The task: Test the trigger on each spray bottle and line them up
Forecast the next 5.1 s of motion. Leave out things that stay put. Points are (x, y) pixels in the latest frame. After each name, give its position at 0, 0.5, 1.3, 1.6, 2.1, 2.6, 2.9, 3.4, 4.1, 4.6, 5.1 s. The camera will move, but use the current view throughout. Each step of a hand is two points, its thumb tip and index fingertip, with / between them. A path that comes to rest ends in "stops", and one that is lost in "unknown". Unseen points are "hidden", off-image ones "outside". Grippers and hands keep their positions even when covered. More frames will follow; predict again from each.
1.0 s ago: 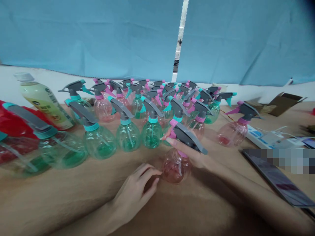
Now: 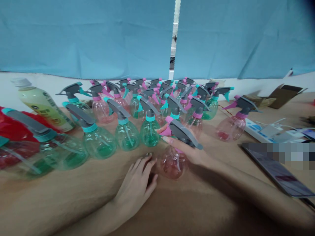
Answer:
right hand: (166, 140)/(161, 130) (166, 141)/(162, 132) (166, 141)/(162, 135) (166, 141)/(162, 134) (166, 141)/(162, 134) (165, 141)/(165, 135) (166, 140)/(165, 137) (167, 139)/(172, 141) (166, 141)/(163, 134) (165, 141)/(162, 131) (165, 141)/(162, 123)

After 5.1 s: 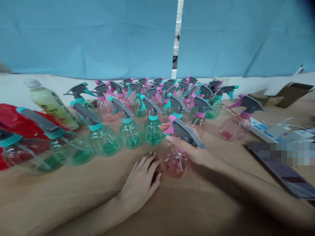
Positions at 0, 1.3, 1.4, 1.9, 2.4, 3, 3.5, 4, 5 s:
pink spray bottle with grey head: (178, 154) (178, 154) (178, 154) (178, 155) (178, 157) (176, 158) (182, 158) (230, 148) (219, 116)
left hand: (158, 173)/(162, 162) (158, 173)/(161, 162) (158, 173)/(161, 162) (158, 173)/(161, 162) (157, 173)/(161, 162) (158, 174)/(160, 163) (158, 173)/(160, 162) (176, 171)/(180, 161) (218, 158)/(220, 150)
right hand: (168, 139)/(165, 122) (168, 139)/(165, 123) (168, 139)/(165, 124) (169, 138)/(173, 140) (168, 141)/(166, 136) (166, 142)/(164, 134) (176, 169)/(178, 147) (224, 160)/(228, 140) (215, 121)/(222, 109)

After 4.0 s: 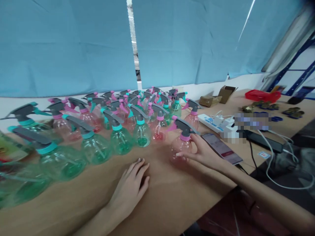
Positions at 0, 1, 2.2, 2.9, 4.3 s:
pink spray bottle with grey head: (183, 144) (177, 120) stops
pink spray bottle with grey head: (192, 118) (192, 118) (192, 118) (185, 143) (130, 164)
left hand: (146, 176)/(149, 166) (181, 154)/(183, 147) unknown
right hand: (179, 155)/(181, 138) (174, 124)/(178, 114) (191, 112)/(192, 112) (189, 135)/(188, 133) (112, 153)/(111, 152)

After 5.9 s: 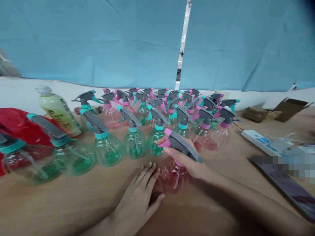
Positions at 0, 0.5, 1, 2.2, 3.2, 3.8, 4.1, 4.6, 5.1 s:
right hand: (166, 151)/(162, 148) (166, 151)/(163, 147) (166, 151)/(162, 147) (166, 150)/(164, 150) (166, 151)/(164, 149) (166, 151)/(163, 146) (166, 151)/(164, 148) (166, 149)/(165, 151) (168, 148)/(168, 152)

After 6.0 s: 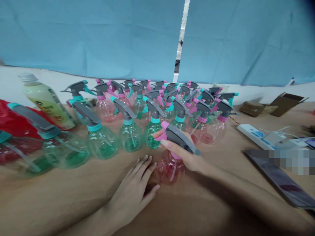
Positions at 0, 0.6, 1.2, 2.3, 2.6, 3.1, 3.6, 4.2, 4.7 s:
right hand: (162, 144)/(157, 140) (162, 144)/(157, 139) (162, 144)/(156, 137) (163, 142)/(163, 146) (161, 145)/(157, 139) (162, 144)/(159, 141) (162, 145)/(158, 139) (162, 144)/(158, 142) (163, 144)/(170, 147)

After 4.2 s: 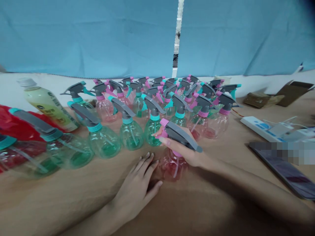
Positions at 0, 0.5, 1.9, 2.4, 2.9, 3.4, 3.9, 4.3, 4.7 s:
pink spray bottle with grey head: (174, 157) (175, 157) (174, 159) (228, 165) (269, 139) (256, 119) (246, 114) (242, 114) (243, 115)
left hand: (160, 181)/(158, 163) (160, 181)/(158, 163) (158, 179)/(156, 159) (172, 176)/(172, 159) (209, 168)/(209, 154) (212, 159)/(213, 146) (212, 158)/(214, 145) (211, 158)/(212, 145) (211, 159)/(212, 147)
right hand: (161, 141)/(157, 139) (162, 142)/(169, 144) (162, 155)/(161, 149) (221, 172)/(215, 161) (263, 139)/(267, 142) (251, 120)/(250, 117) (243, 112)/(243, 112) (239, 113)/(240, 113) (252, 128)/(256, 117)

